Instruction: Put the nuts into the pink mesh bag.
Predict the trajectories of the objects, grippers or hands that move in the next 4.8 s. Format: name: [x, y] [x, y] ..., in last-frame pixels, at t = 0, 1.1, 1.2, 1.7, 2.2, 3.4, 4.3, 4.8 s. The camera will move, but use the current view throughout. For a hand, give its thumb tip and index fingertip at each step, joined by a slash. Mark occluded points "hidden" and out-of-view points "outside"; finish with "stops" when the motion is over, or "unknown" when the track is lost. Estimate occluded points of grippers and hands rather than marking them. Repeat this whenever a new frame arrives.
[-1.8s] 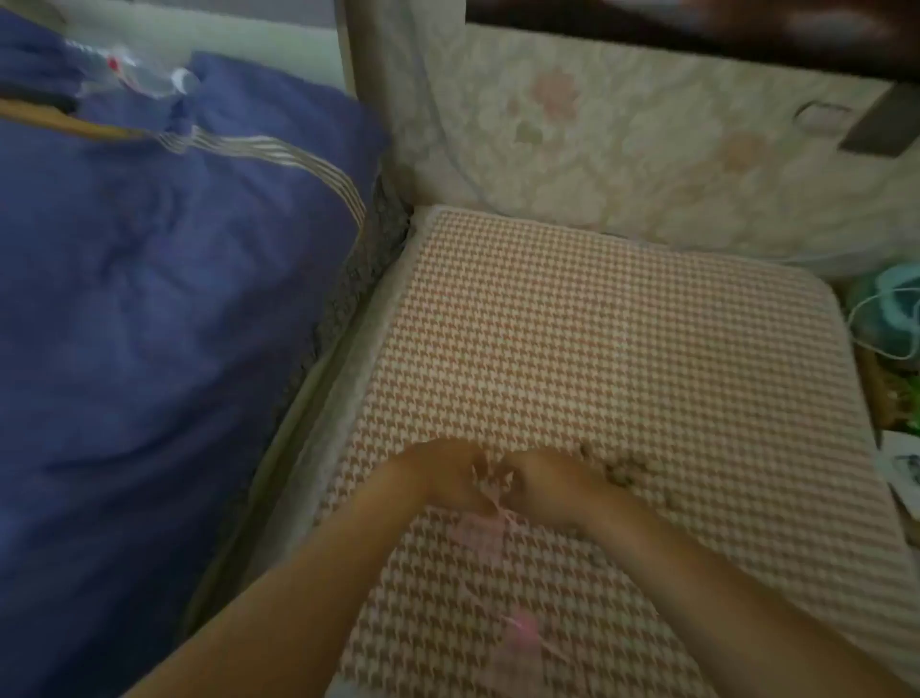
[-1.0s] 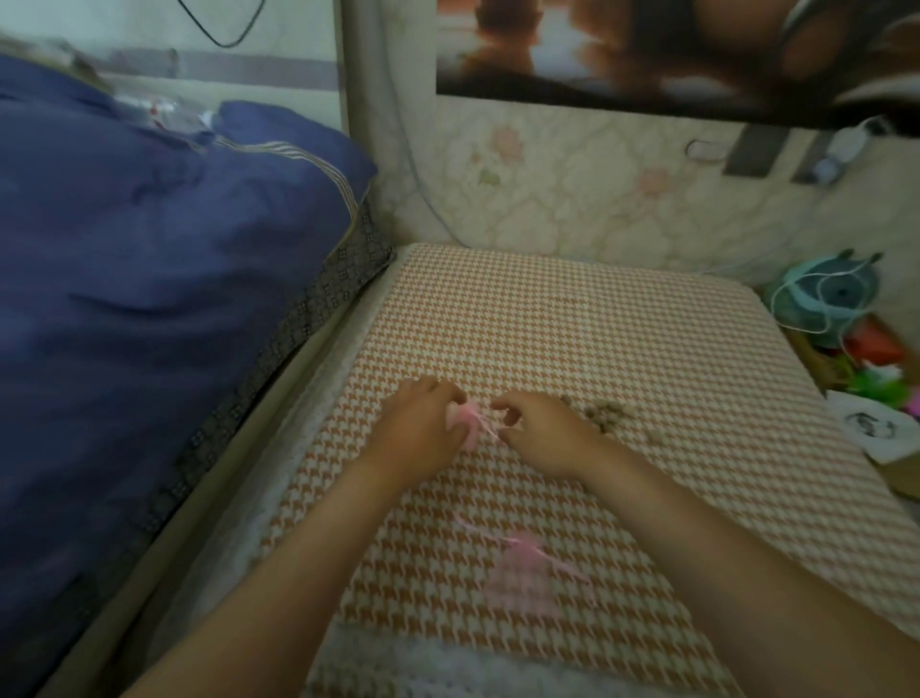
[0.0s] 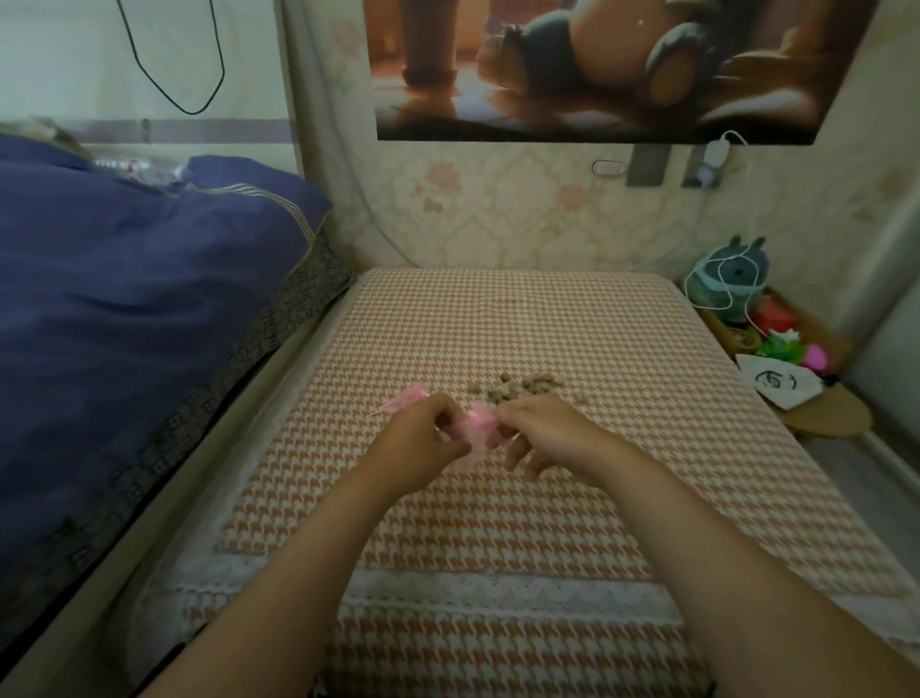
pink mesh drawstring bag: [476, 429] [506, 418] [505, 418] [504, 425] [490, 445] [491, 429] [491, 435] [491, 438]
left hand: [468, 446]/[457, 432] [496, 399]/[501, 410] [494, 401]/[499, 409] [490, 410]/[495, 414] [471, 408]/[488, 411] [490, 379]/[469, 418] [489, 415]/[492, 412] [489, 411]/[492, 408]
right hand: [494, 412]/[481, 434] [508, 393]/[506, 415] [504, 398]/[502, 412] [510, 407]/[502, 417] [510, 417]/[491, 426] [535, 397]/[519, 378] [500, 395]/[494, 385] [504, 419]/[491, 420]

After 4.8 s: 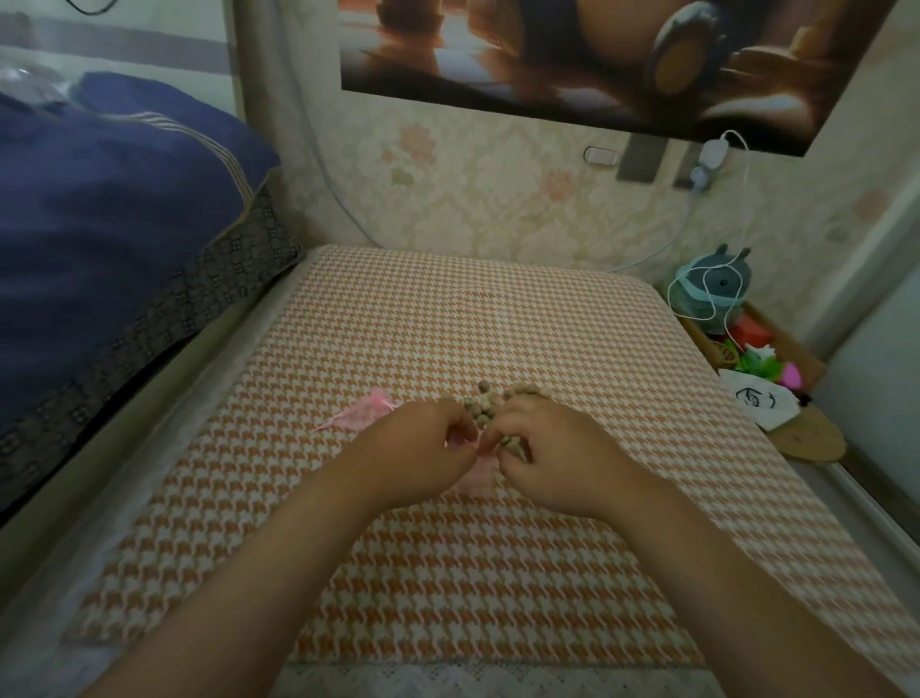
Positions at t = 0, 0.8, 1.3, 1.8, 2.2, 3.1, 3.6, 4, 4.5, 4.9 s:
pink mesh drawstring bag: [476, 472] [479, 466] [472, 472] [473, 472] [478, 465] [478, 462] [469, 457] [480, 453] [487, 443] [495, 447]
small round brown nut: hidden hidden hidden hidden [568, 404] [477, 415] hidden hidden hidden hidden
left hand: [477, 440]/[479, 434] [480, 436]/[486, 424] [479, 440]/[492, 430] [472, 433]/[485, 424] [480, 429]/[489, 433] [470, 435]/[488, 428] [467, 423]/[485, 409] [424, 400]/[450, 381] [457, 396]/[464, 384] [502, 416]/[501, 410]
right hand: [496, 451]/[477, 451] [541, 454]/[535, 450] [473, 433]/[469, 420] [490, 440]/[478, 442] [574, 402]/[559, 391] [474, 417]/[476, 411] [495, 434]/[470, 437] [512, 416]/[488, 422] [523, 411]/[495, 417] [522, 418]/[498, 425]

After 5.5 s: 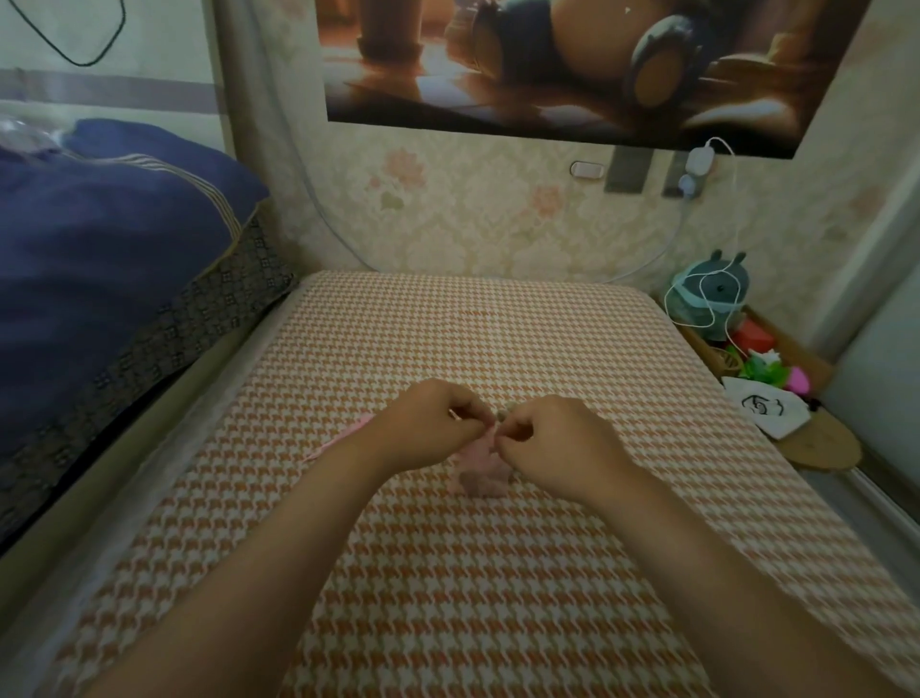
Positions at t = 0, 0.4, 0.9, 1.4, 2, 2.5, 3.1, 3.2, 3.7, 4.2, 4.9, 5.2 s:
left hand: [481, 421]/[495, 422] [446, 430]/[467, 412] [476, 406]/[473, 397] [509, 441]/[508, 427] [454, 434]/[467, 424] [465, 429]/[469, 418] [504, 441]/[505, 432] [504, 431]/[505, 429] [481, 427]/[488, 432] [483, 437]/[490, 426] [473, 436]/[493, 431] [469, 436]/[489, 436]
right hand: [497, 434]/[501, 449] [490, 439]/[492, 436] [500, 443]/[494, 433] [512, 448]/[514, 458] [502, 437]/[492, 442] [501, 441]/[486, 443] [511, 443]/[496, 445] [513, 439]/[494, 443] [547, 447]/[530, 439] [516, 417]/[514, 411] [500, 446]/[489, 454] [542, 427]/[523, 422]

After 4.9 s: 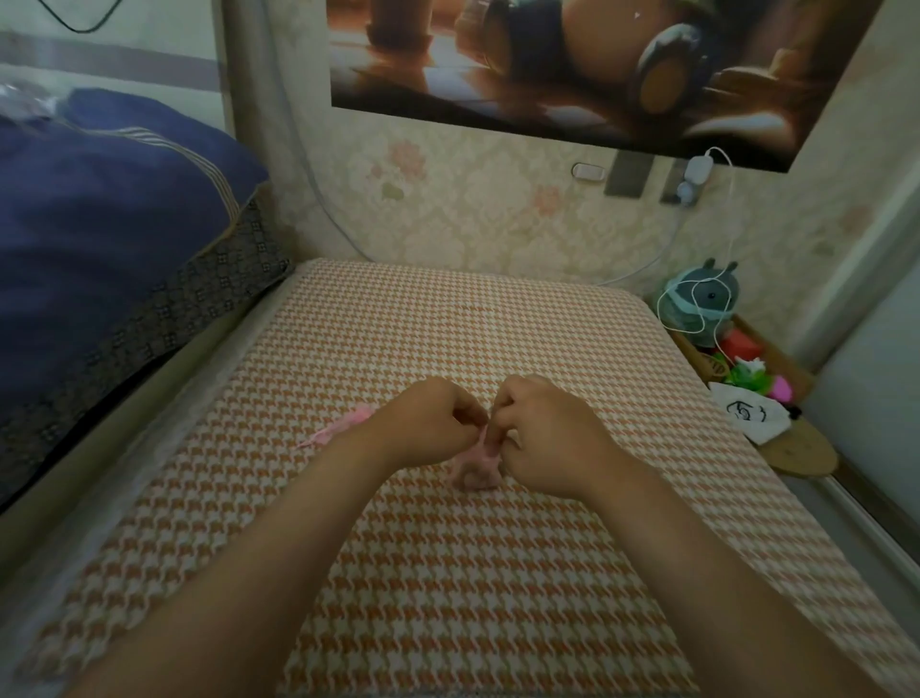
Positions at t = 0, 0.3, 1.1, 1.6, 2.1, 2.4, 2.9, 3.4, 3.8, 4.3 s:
pink mesh drawstring bag: [476, 463] [477, 460] [478, 458] [473, 457] [489, 457] [490, 454] [495, 453] [503, 461] [486, 453] [421, 466]
left hand: [470, 427]/[490, 424] [466, 427]/[486, 428] [493, 431]/[493, 419] [475, 428]/[489, 416] [437, 415]/[466, 396] [456, 411]/[492, 398] [481, 378]/[487, 373] [514, 424]/[517, 417] [484, 417]/[486, 426] [419, 432]/[435, 432]
right hand: [497, 438]/[485, 446] [538, 422]/[519, 416] [503, 402]/[504, 394] [481, 418]/[478, 425] [501, 415]/[519, 448] [500, 413]/[507, 446] [515, 417]/[495, 430] [522, 424]/[520, 452] [511, 414]/[489, 421] [461, 435]/[450, 418]

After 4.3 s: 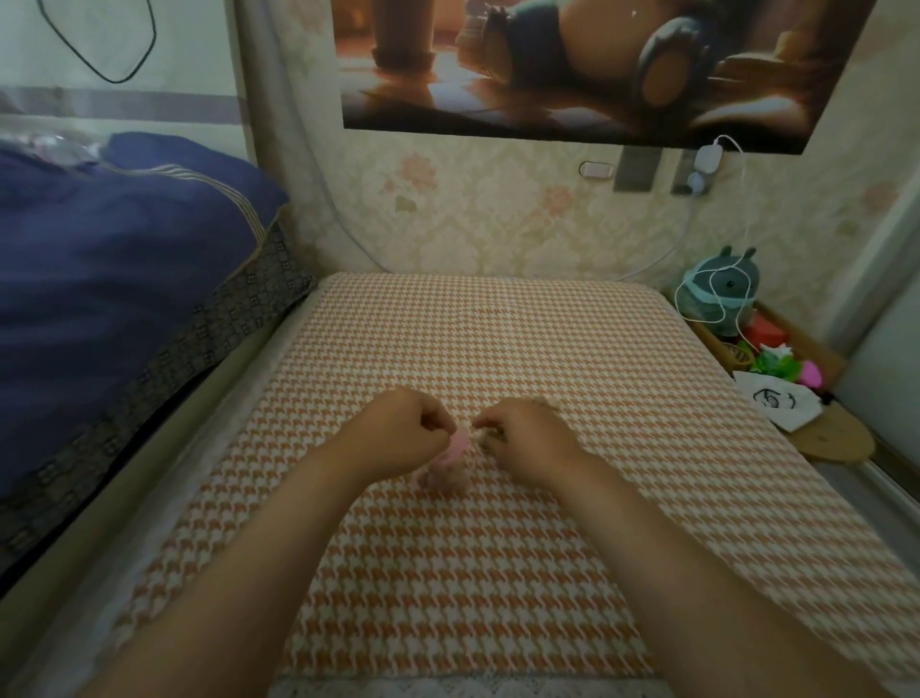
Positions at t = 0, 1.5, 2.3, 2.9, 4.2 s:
pink mesh drawstring bag: [446, 463] [464, 466] stops
left hand: [441, 431]/[456, 431] [460, 429]/[477, 429] stops
right hand: [482, 433]/[471, 418] [506, 443]/[498, 438] [479, 414]/[481, 409] [514, 428]/[505, 426] [471, 425]/[480, 450]

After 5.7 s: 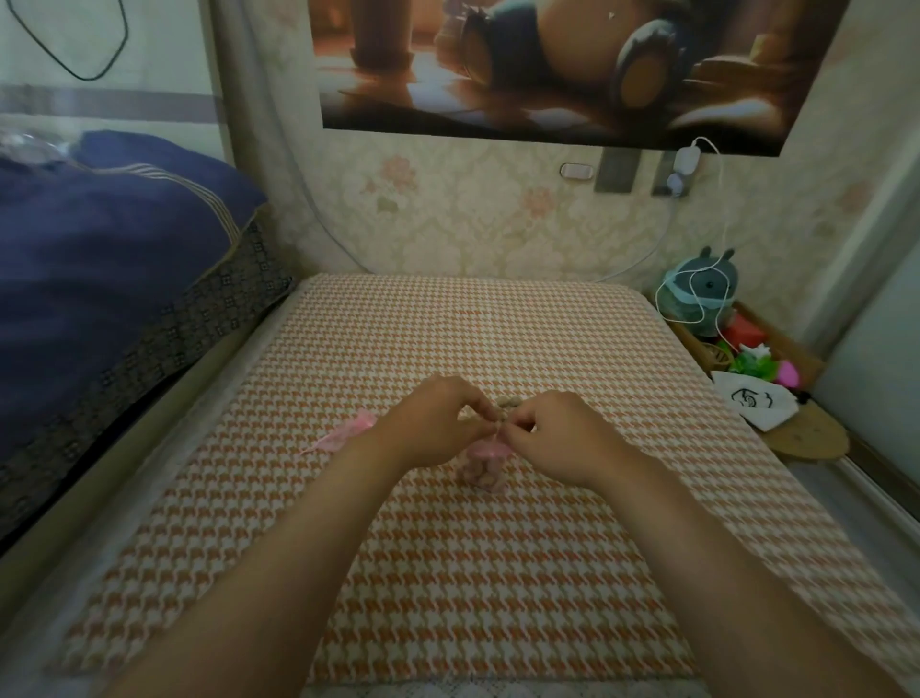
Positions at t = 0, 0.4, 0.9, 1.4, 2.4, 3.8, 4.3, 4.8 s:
pink mesh drawstring bag: [486, 461] [484, 453] [483, 452] [486, 451] [464, 461] [455, 463] [456, 459] [450, 454]
left hand: [496, 423]/[496, 419] [448, 396]/[466, 390] [462, 426]/[471, 426] [489, 400]/[490, 391] [463, 423]/[471, 429] [453, 442]/[460, 401] [473, 485]/[460, 464] [466, 478]/[466, 456]
right hand: [499, 424]/[524, 453] [504, 421]/[532, 451] [500, 415]/[525, 447] [501, 419]/[525, 447] [510, 440]/[499, 435] [462, 446]/[457, 443] [465, 451]/[451, 456] [456, 447]/[445, 445]

